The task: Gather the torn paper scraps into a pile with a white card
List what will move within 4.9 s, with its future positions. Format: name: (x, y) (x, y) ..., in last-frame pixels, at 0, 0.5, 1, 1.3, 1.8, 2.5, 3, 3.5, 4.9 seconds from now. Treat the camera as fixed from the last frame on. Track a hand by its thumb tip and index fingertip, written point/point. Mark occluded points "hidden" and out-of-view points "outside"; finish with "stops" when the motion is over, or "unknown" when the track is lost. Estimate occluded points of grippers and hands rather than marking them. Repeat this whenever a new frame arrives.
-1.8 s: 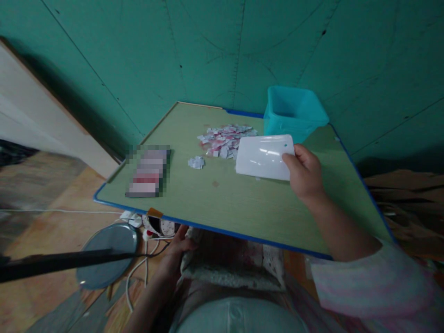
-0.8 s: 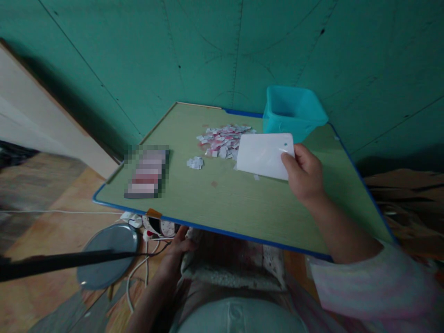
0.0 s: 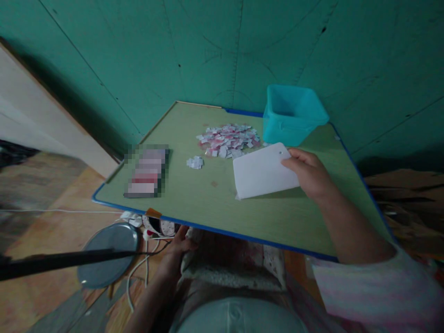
white plastic card: (265, 171) (280, 164) (275, 161) (276, 159) (273, 150) (254, 153) (254, 150) (249, 154) (225, 182)
right hand: (281, 162)/(279, 165) (298, 155)/(296, 159) (293, 154)/(289, 156) (296, 153)/(293, 157) (290, 151)/(288, 151) (269, 159)/(268, 159) (269, 156)/(266, 154) (265, 159)/(262, 158) (246, 189)/(243, 187)

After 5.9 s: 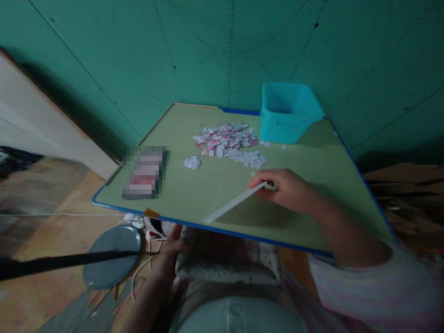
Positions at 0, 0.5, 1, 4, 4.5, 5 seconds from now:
white plastic card: (235, 202) (230, 187) (224, 194) (215, 206) (218, 199) (214, 211)
right hand: (254, 192)/(252, 191) (247, 197)/(247, 195) (242, 204)/(243, 203) (236, 216)/(235, 215) (238, 210)/(237, 209) (238, 218)/(238, 217)

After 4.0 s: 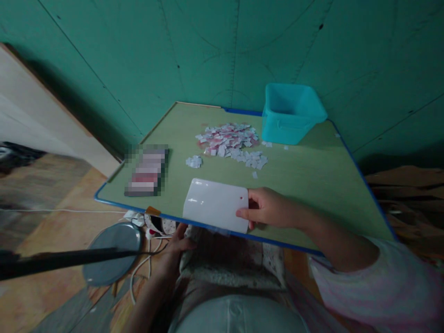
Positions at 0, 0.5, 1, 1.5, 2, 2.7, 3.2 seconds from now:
white plastic card: (216, 205) (219, 198) (215, 210) (215, 206) (213, 205) (249, 154) (255, 143)
right hand: (237, 216)/(235, 215) (239, 210)/(238, 209) (239, 217)/(238, 216) (236, 217)/(238, 217) (234, 215)/(237, 215) (263, 160)/(259, 162) (266, 151)/(263, 154)

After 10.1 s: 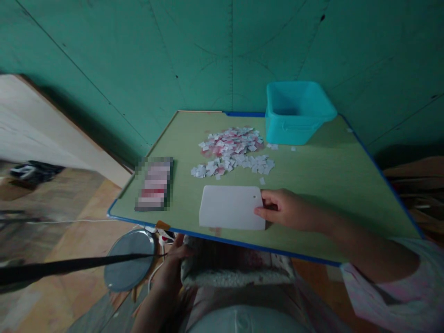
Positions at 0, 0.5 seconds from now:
right hand: (255, 213)/(249, 211) (258, 222)/(243, 215)

